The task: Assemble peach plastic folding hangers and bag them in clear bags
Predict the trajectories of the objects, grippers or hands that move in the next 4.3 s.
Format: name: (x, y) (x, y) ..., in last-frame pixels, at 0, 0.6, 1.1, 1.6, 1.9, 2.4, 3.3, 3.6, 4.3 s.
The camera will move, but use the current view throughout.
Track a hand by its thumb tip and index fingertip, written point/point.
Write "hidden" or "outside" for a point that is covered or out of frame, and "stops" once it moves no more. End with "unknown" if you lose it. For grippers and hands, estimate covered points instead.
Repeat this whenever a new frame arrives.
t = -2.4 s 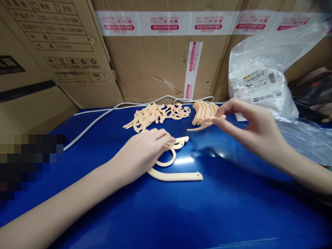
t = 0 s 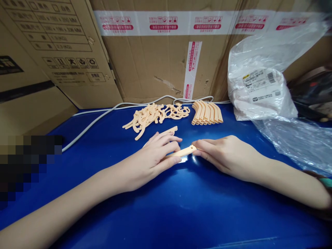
peach folding hanger: (172, 154) (175, 154) (176, 157) (178, 158) (172, 169) (169, 167) (166, 176) (169, 169) (174, 157)
small peach hanger clip piece: (203, 149) (204, 151) (204, 155) (208, 160) (218, 174) (211, 170) (181, 183) (173, 167) hidden
left hand: (182, 159)/(183, 162) (182, 160)/(184, 163) (183, 162)/(182, 166) (182, 165)/(181, 169) (175, 156)/(180, 155) (173, 150)/(175, 137) (172, 152)/(176, 143) (174, 151)/(176, 144) (170, 147)/(179, 143)
right hand: (196, 154)/(199, 156) (197, 153)/(207, 156) (196, 158)/(209, 162) (197, 161)/(213, 167) (199, 187)/(225, 179) (194, 199)/(198, 178) (193, 212)/(184, 199) (198, 183)/(180, 178) (201, 155)/(181, 153)

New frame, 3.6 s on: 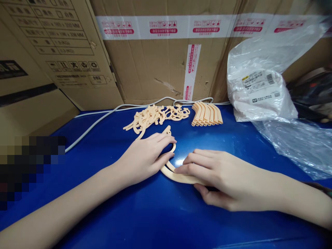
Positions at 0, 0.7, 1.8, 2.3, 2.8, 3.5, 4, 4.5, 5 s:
peach folding hanger: (169, 170) (174, 158) (182, 148) (178, 161) (144, 161) (142, 140) (132, 139) stops
left hand: (174, 152)/(176, 145) (169, 148)/(179, 144) (170, 150)/(177, 137) (187, 176)/(186, 146) (142, 169)/(149, 150) (141, 144)/(149, 135) (156, 145)/(172, 134) (178, 162)/(186, 151) (177, 163)/(184, 153)
right hand: (198, 184)/(180, 179) (200, 156)/(181, 154) (188, 168)/(181, 136) (193, 175)/(174, 150) (191, 169)/(177, 147) (191, 170)/(177, 151) (190, 170)/(177, 152) (198, 140)/(195, 136) (174, 117)/(174, 110)

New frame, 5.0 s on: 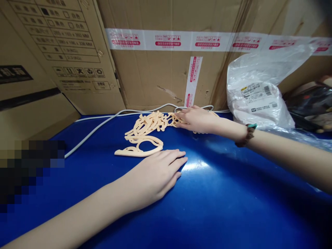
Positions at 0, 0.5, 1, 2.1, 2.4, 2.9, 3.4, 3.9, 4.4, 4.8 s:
peach hanger hook: hidden (180, 117) (177, 110) (192, 171) (192, 167) (191, 164) (191, 166) (198, 192) (200, 194) (201, 200)
curved peach hanger arm: hidden hidden hidden hidden hidden (220, 121) (222, 109) (199, 148) (193, 148) (193, 148)
curved peach hanger arm: hidden hidden hidden hidden hidden hidden (226, 127) (226, 127) (233, 132) (228, 136)
left hand: (181, 173)/(188, 162) (181, 174)/(187, 162) (180, 173)/(187, 161) (178, 162)/(182, 161) (179, 164)/(181, 164) (181, 167)/(181, 164) (178, 164)/(180, 164) (180, 175)/(189, 176) (181, 177)/(191, 175) (183, 183)/(193, 180)
right hand: (177, 124)/(176, 117) (181, 120)/(180, 120) (181, 114)/(177, 109) (203, 166)/(204, 163) (217, 114)/(222, 112) (213, 121)/(217, 117) (228, 110)/(229, 106) (209, 150)/(196, 141) (240, 133)/(236, 130) (242, 137)/(234, 137)

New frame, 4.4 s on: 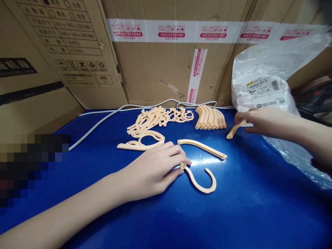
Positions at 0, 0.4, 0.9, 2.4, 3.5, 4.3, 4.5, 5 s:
peach hanger hook: (200, 185) (202, 191) (203, 193) (198, 196) (207, 133) (200, 139) (203, 143) (206, 143)
curved peach hanger arm: (236, 128) (231, 132) (233, 146) (205, 151) (207, 155) (203, 165) (201, 173) (174, 183)
left hand: (182, 169)/(192, 169) (184, 176)/(194, 173) (183, 155)/(186, 142) (182, 171)/(179, 172) (182, 162)/(188, 150) (172, 159)/(183, 155) (172, 161)/(180, 158) (188, 170)/(184, 161)
right hand: (243, 128)/(239, 126) (245, 133)/(237, 133) (212, 162)/(218, 160) (200, 148)/(198, 144) (199, 145)/(204, 150) (195, 149)/(198, 151) (193, 151)/(193, 152) (196, 143)/(193, 142)

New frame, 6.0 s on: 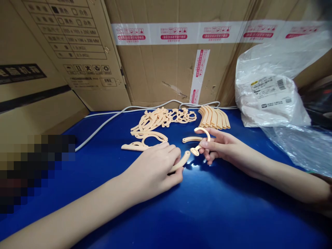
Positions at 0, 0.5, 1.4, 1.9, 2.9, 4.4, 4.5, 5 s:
peach hanger hook: (204, 138) (205, 137) (204, 140) (206, 141) (207, 141) (208, 146) (208, 144) (181, 133)
curved peach hanger arm: (194, 138) (194, 138) (194, 138) (194, 138) (194, 138) (194, 138) (194, 138) (203, 143)
curved peach hanger arm: (178, 165) (180, 158) (191, 161) (192, 163) (189, 163) (185, 168) (183, 163) (167, 170)
left hand: (180, 166)/(172, 171) (184, 161)/(180, 161) (192, 166)/(182, 168) (194, 170)/(187, 171) (186, 167)/(182, 170) (187, 170)/(190, 161) (185, 169)/(190, 163) (191, 150)/(185, 155)
right hand: (199, 144)/(192, 132) (201, 141)/(194, 124) (201, 146)/(191, 130) (202, 146)/(191, 131) (204, 148)/(194, 126) (205, 153)/(191, 130) (207, 147)/(193, 129) (205, 148)/(196, 141)

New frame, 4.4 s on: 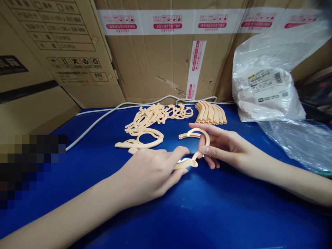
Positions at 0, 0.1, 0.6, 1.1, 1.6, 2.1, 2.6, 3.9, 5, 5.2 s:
peach hanger hook: (203, 142) (203, 139) (175, 130) (174, 129) (177, 131) (183, 136) (181, 133) (182, 138) stops
curved peach hanger arm: (191, 135) (191, 135) (199, 139) (196, 143) (195, 154) (195, 159) (195, 151) (196, 160) (191, 160) (192, 161)
curved peach hanger arm: (179, 165) (177, 161) (160, 168) (154, 170) (150, 178) (153, 182) (147, 188) (152, 186) stops
left hand: (182, 167)/(185, 157) (180, 167)/(186, 160) (185, 146)/(180, 152) (180, 146)/(180, 145) (181, 145)/(182, 145) (186, 154)/(186, 155) (192, 161)/(184, 162) (186, 154)/(188, 155) stops
right hand: (200, 149)/(187, 125) (202, 143)/(188, 125) (201, 144)/(191, 137) (201, 142)/(196, 146) (195, 160)/(196, 160) (199, 165)/(193, 158) (203, 157)/(195, 156) (199, 167)/(189, 157) (198, 167)/(195, 166) (198, 166)/(196, 167)

